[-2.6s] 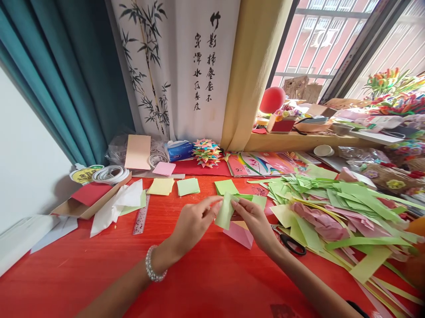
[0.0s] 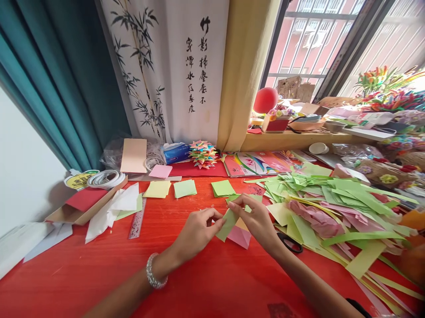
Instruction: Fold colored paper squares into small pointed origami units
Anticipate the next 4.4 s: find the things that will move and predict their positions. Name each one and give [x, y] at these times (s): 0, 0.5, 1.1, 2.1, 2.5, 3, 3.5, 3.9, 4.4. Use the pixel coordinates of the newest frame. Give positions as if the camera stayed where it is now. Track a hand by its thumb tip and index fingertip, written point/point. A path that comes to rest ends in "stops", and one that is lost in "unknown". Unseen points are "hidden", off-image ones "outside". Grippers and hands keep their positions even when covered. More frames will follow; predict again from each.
pale green folded paper: [228, 223] [254, 190] [203, 209] [190, 223] stops
pale green folded paper: [254, 201] [254, 201] [254, 201] [226, 222] [221, 246] [214, 241] [211, 194] [201, 206] [201, 206]
bright green folded paper: [234, 199] [234, 199] [234, 199] [234, 199] [238, 203] [248, 191] [242, 204] [240, 203] [240, 197]
left hand: [225, 220]/[225, 228] [226, 225]/[225, 236] [199, 201]/[198, 211] [207, 202]/[208, 200] [226, 254]/[225, 221] [214, 245]/[218, 226] [198, 196]/[200, 196] [186, 199]/[197, 199] [184, 198]/[193, 199]
right hand: [232, 201]/[235, 212] [265, 181]/[261, 189] [261, 181]/[257, 183] [238, 196]/[237, 187] [243, 207]/[239, 194] [253, 186]/[252, 190] [247, 194]/[248, 197] [246, 196]/[245, 193] [245, 195]/[243, 195]

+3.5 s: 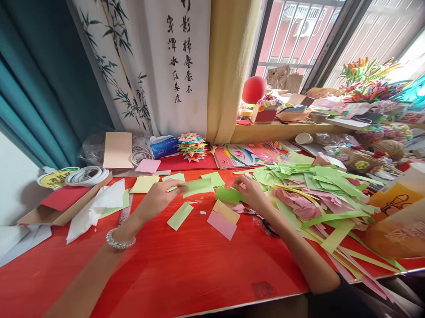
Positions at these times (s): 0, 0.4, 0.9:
pale green folded paper: [198, 186] [189, 199] [189, 199]
left hand: [185, 189]/[188, 189] [174, 193]/[185, 192] [171, 192]/[181, 193]

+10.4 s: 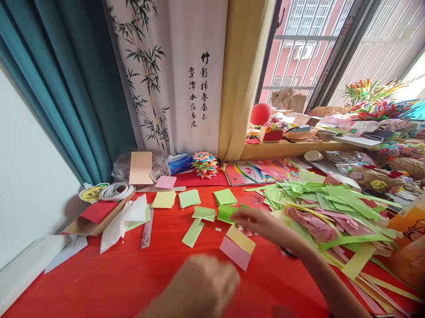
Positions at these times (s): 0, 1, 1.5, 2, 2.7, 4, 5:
bright green creased paper square: [227, 214] [219, 208] [225, 223] [214, 211] [225, 221] [235, 228] [235, 233]
left hand: [228, 261]/[231, 259] [217, 210]/[214, 199] [219, 218]/[221, 206] [215, 217]/[213, 198] [218, 210]/[220, 204] [225, 219]/[227, 215] [229, 224]/[224, 232]
right hand: [239, 226]/[232, 227] [226, 216]/[224, 218] [223, 216]/[222, 210] [219, 219]/[216, 206] [231, 209]/[222, 209] [231, 211]/[230, 216] [229, 215]/[228, 220]

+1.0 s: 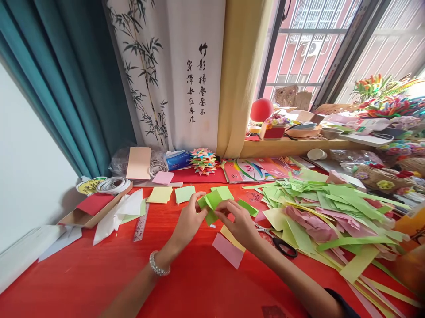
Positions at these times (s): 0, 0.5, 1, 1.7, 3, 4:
bright green creased paper square: [212, 204] [217, 219] [205, 208] [216, 217] [226, 225] [225, 230]
left hand: [210, 206]/[207, 196] [211, 214]/[214, 203] [207, 213]/[206, 195] [209, 206]/[212, 200] [215, 215]/[218, 211] [220, 221]/[215, 229]
right hand: [218, 213]/[217, 215] [215, 213]/[215, 206] [210, 216]/[209, 202] [222, 206]/[214, 205] [222, 208]/[222, 213] [220, 211]/[219, 217]

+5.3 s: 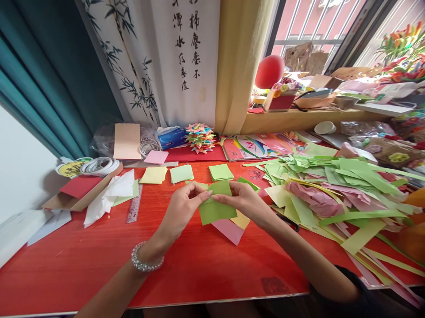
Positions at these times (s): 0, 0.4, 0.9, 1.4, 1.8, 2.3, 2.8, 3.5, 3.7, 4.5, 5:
bright green creased paper square: [216, 203] [216, 206] [213, 205] [212, 208] [215, 211] [215, 216] [216, 222] [215, 214] [206, 194] [215, 196] [216, 202]
left hand: [212, 191]/[207, 199] [211, 189]/[207, 197] [209, 188]/[206, 193] [212, 190]/[210, 193] [213, 199]/[211, 198] [213, 205]/[212, 204] [215, 201]/[211, 207] [210, 194]/[207, 201] [197, 180]/[195, 186] [207, 187]/[210, 189] [210, 191]/[211, 195]
right hand: [214, 195]/[217, 198] [213, 199]/[214, 203] [222, 191]/[209, 184] [216, 192]/[209, 195] [214, 195]/[214, 202] [213, 203]/[217, 210] [210, 208]/[217, 214] [216, 201]/[224, 209] [228, 179]/[230, 190] [224, 187]/[212, 179] [217, 192]/[211, 183]

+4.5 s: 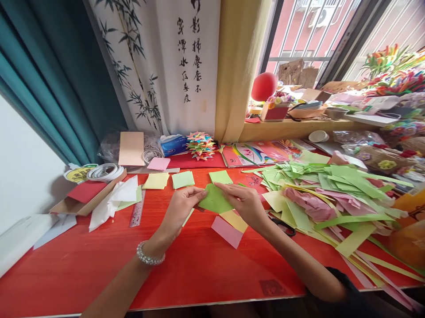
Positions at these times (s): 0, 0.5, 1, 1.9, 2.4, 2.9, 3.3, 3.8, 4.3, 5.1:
bright green creased paper square: [215, 200] [216, 205] [217, 210] [201, 191] [216, 188] [216, 192] [215, 193] [214, 203] [213, 207] [214, 201]
left hand: [208, 192]/[211, 193] [211, 195]/[212, 199] [212, 200]/[213, 202] [196, 183]/[193, 187] [210, 194]/[205, 198] [216, 199]/[217, 199] [216, 201]/[214, 203] [211, 195]/[212, 193] [205, 198]/[216, 193] [206, 192]/[211, 187]
right hand: [224, 192]/[213, 184] [217, 196]/[211, 188] [217, 201]/[214, 205] [227, 186]/[227, 194] [219, 191]/[220, 199] [218, 196]/[218, 202] [216, 197]/[215, 201] [213, 205]/[215, 210] [217, 200]/[215, 206] [223, 190]/[214, 186]

